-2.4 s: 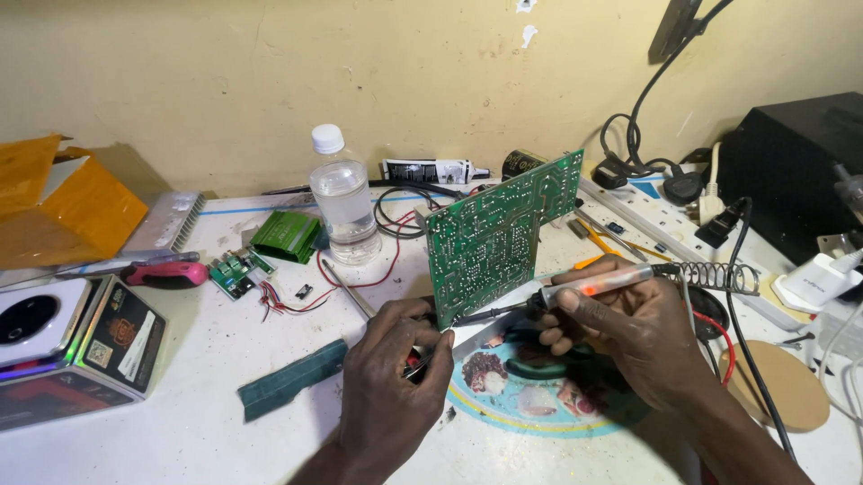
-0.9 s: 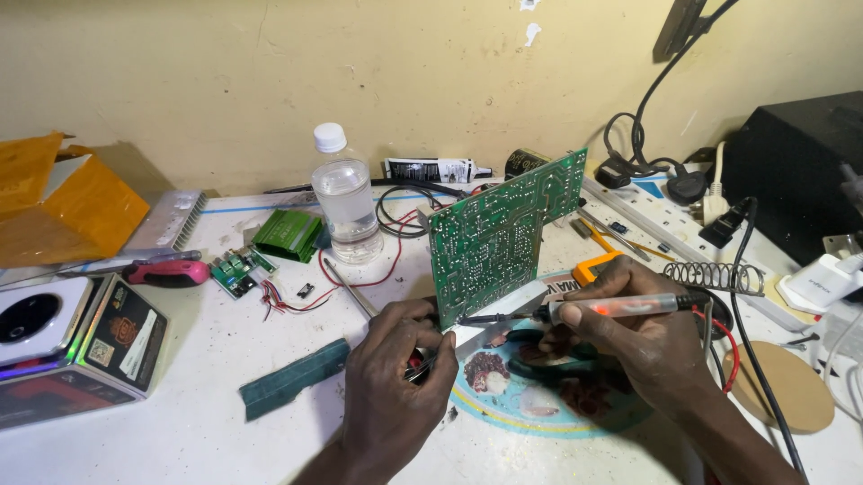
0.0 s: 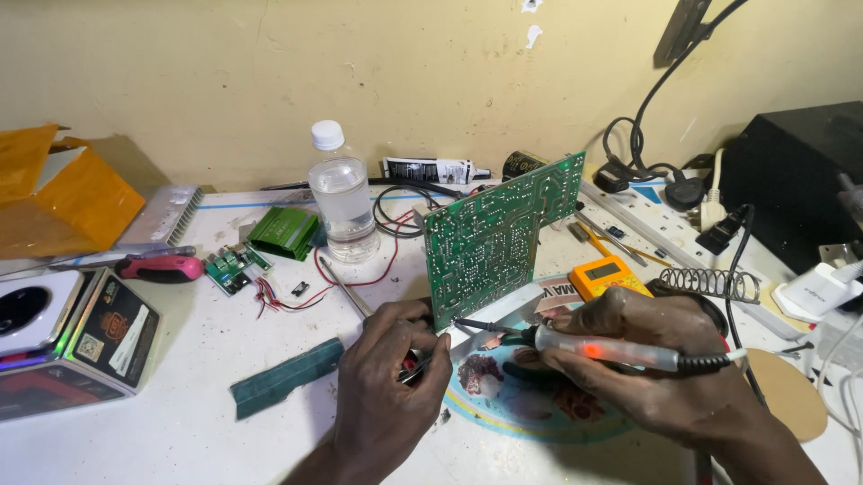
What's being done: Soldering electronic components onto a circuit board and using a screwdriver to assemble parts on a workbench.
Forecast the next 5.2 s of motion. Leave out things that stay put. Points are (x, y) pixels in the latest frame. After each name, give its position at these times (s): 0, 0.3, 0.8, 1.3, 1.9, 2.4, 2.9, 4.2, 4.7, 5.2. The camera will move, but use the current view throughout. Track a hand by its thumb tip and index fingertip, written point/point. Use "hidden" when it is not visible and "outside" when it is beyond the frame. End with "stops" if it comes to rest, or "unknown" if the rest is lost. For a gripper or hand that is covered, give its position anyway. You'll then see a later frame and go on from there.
soldering iron with clear handle: (591, 349) (588, 352) (590, 356) (617, 340) (655, 293) (528, 337) (528, 337) (606, 303) stops
thin solder wire: (413, 372) (412, 370) (412, 371) (413, 371) (420, 365) (434, 367) (443, 371) (458, 333) stops
left hand: (444, 338)/(436, 351) (445, 339)/(435, 351) (444, 339)/(437, 351) (446, 339)/(438, 350) (458, 343)/(450, 345) (470, 360)/(465, 363) (468, 362)/(461, 361) (459, 335)/(452, 351) stops
right hand: (557, 358)/(580, 349) (554, 364)/(559, 341) (553, 365)/(562, 342) (582, 347)/(616, 344) (636, 308)/(620, 267) (502, 359)/(485, 335) (518, 364)/(488, 339) (591, 303)/(591, 299) stops

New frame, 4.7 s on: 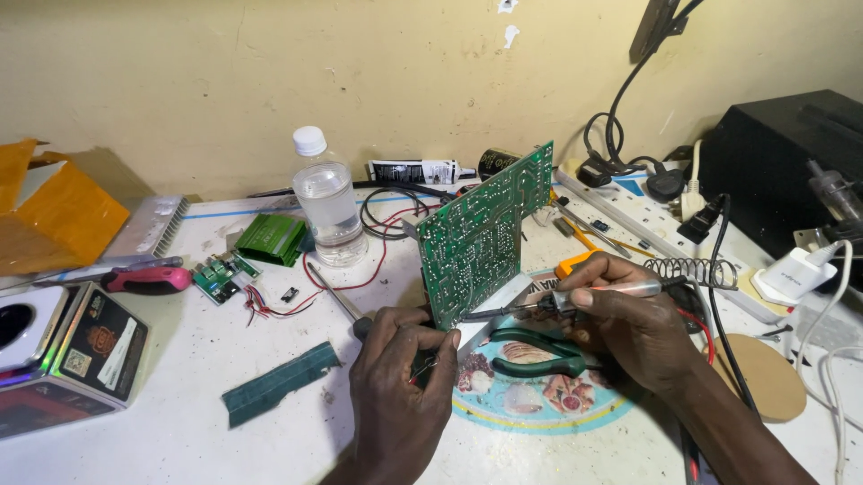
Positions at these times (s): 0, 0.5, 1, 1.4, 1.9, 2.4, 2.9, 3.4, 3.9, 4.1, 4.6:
soldering iron with clear handle: (593, 295) (596, 296) (616, 279) (649, 246) (561, 275) (561, 277) (597, 280) (685, 239) (618, 290) (593, 300) (595, 296)
thin solder wire: (450, 330) (453, 331) (455, 333) (460, 337) (447, 327) (466, 323) (453, 319) (450, 313) (454, 310) stops
left hand: (451, 334)/(444, 349) (453, 336)/(447, 350) (452, 337)/(446, 349) (456, 341)/(449, 344) (439, 336)/(433, 337) (464, 331)/(457, 340) (452, 323)/(441, 337) (450, 317)/(442, 336) stops
right hand: (576, 297)/(571, 292) (575, 301)/(572, 294) (648, 265)/(636, 257) (626, 241)/(609, 213) (505, 310)/(533, 256) (504, 305)/(532, 259) (555, 285)/(555, 253) (690, 233)/(675, 215) (603, 290)/(610, 283) (572, 297)/(585, 296) (568, 289)/(581, 293)

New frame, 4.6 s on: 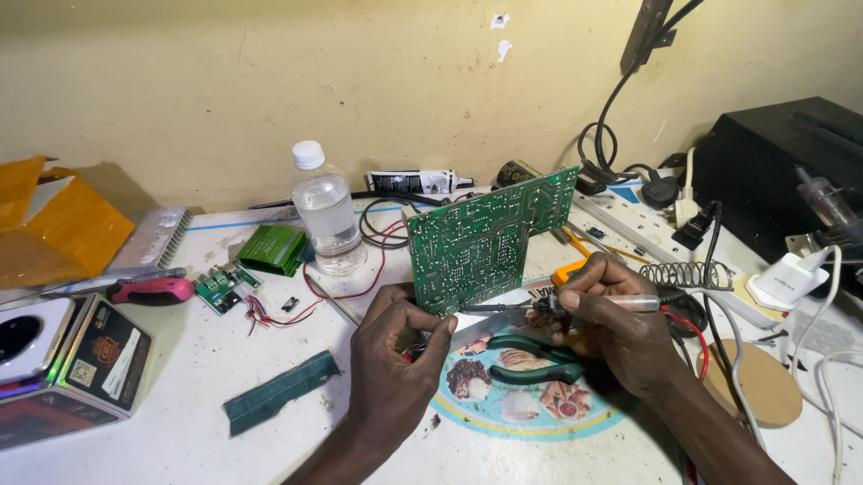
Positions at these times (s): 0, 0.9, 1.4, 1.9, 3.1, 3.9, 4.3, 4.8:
soldering iron with clear handle: (591, 303) (590, 302) (597, 303) (595, 303) (613, 308) (603, 307) (603, 308) (682, 274)
right hand: (565, 297)/(578, 300) (561, 300)/(580, 302) (573, 294)/(585, 299) (568, 292)/(585, 300) (584, 287)/(604, 302) (574, 290)/(599, 303) (568, 292)/(588, 306) (657, 252)/(675, 271)

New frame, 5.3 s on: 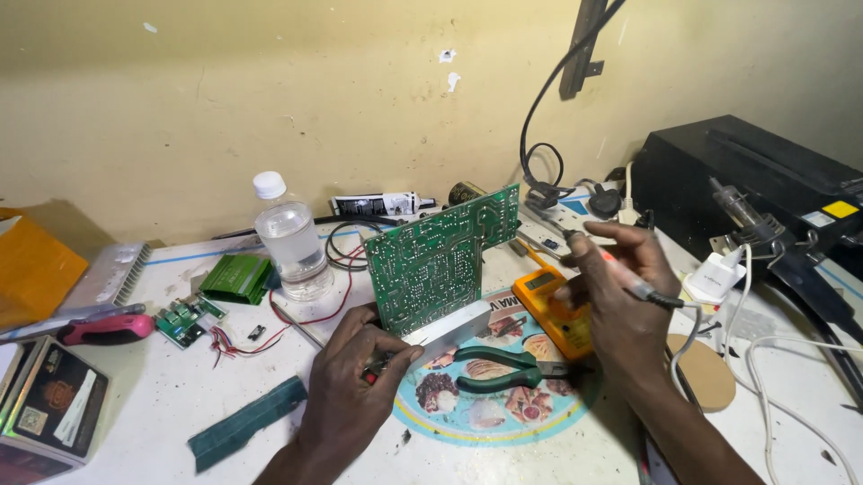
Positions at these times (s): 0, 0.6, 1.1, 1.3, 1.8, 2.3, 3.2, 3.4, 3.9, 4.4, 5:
large green circuit board with heatsink: (431, 267) (443, 273) (472, 290) (459, 294) (424, 324) (404, 337) (421, 345) (418, 345) (430, 353) (428, 351) (421, 320)
soldering iron with clear handle: (607, 261) (535, 285) (575, 271) (563, 279) (522, 296) (509, 302) (507, 306) (506, 304) (520, 295) (521, 294) (538, 305)
thin solder wire: (421, 345) (423, 349) (373, 325) (354, 315) (309, 293) (341, 326) (343, 290) hidden hidden hidden (338, 295)
left hand: (415, 350)/(403, 354) (417, 352)/(403, 354) (406, 346)/(408, 344) (392, 343)/(379, 317) (314, 300)/(305, 306) (351, 326)/(350, 322) (353, 311)/(341, 293) (373, 302)/(344, 260) (376, 315)/(347, 291) (374, 317)/(348, 297) (330, 304)/(365, 285)
right hand: (584, 241)/(592, 230) (505, 298)/(503, 262) (553, 260)/(556, 271) (538, 276)/(533, 252) (505, 340)/(498, 276) (487, 373)/(479, 301) (494, 373)/(470, 309) (495, 370)/(474, 311) (508, 364)/(490, 299) (519, 360)/(488, 295) (493, 322)/(497, 306)

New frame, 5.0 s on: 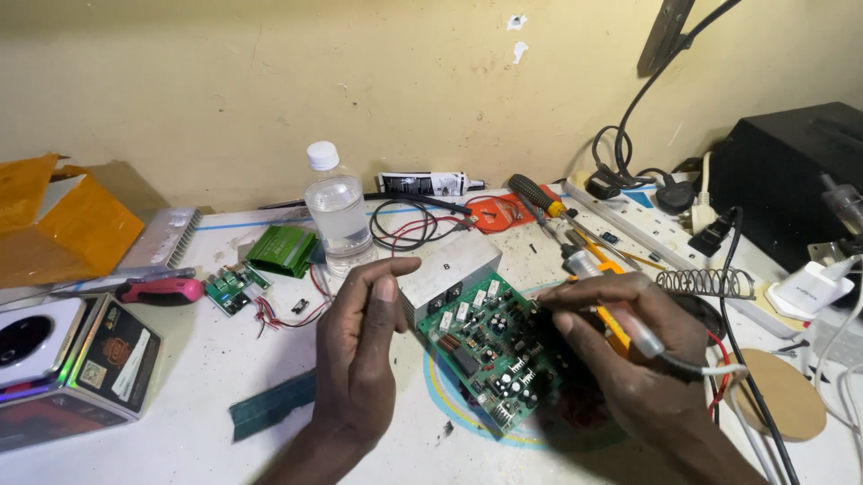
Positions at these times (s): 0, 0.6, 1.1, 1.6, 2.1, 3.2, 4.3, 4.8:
soldering iron with clear handle: (614, 303) (556, 350) (581, 356) (636, 300) (642, 295) outside (852, 249) (836, 268)
thin solder wire: (394, 275) (432, 300) (501, 351) (536, 331) (547, 347) (327, 297) (318, 333) (318, 333)
left hand: (386, 284)/(420, 265) (432, 304)/(458, 279) (494, 335)/(505, 296) (517, 357)/(530, 370) (514, 352)/(524, 388) (331, 271)/(325, 300) (375, 264)/(381, 285) (409, 289)/(407, 314)
right hand: (559, 317)/(564, 300) (475, 399)/(520, 347) (507, 368)/(547, 355) (553, 346)/(606, 293) (581, 321)/(606, 292) outside (824, 222)/(861, 243) (806, 284)/(803, 264)

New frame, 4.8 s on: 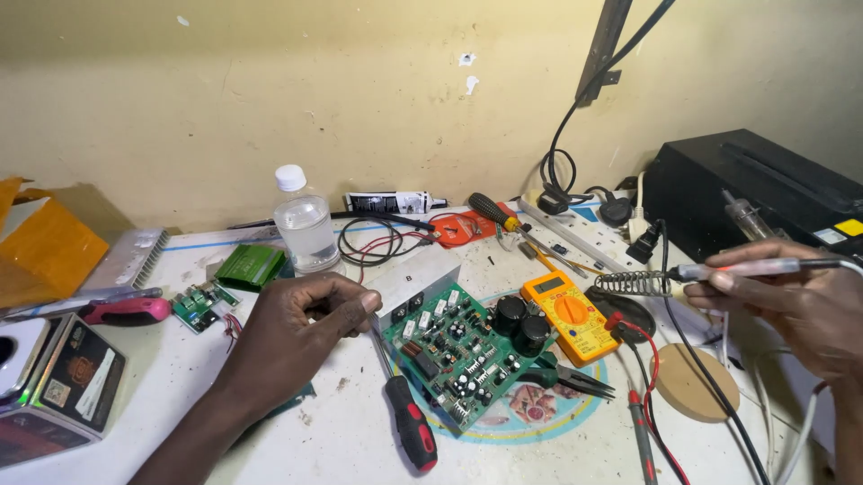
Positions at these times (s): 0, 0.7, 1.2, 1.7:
large green circuit board with heatsink: (454, 350) (454, 350) (443, 337) (440, 342)
soldering iron with clear handle: (739, 269) (649, 254) stops
left hand: (376, 298)/(374, 321) (402, 330)/(404, 339) (439, 370)/(430, 347) (430, 359)/(423, 342)
right hand: (718, 284)/(715, 267) (621, 275)/(625, 311) (483, 321)/(482, 312) (454, 330)/(462, 328)

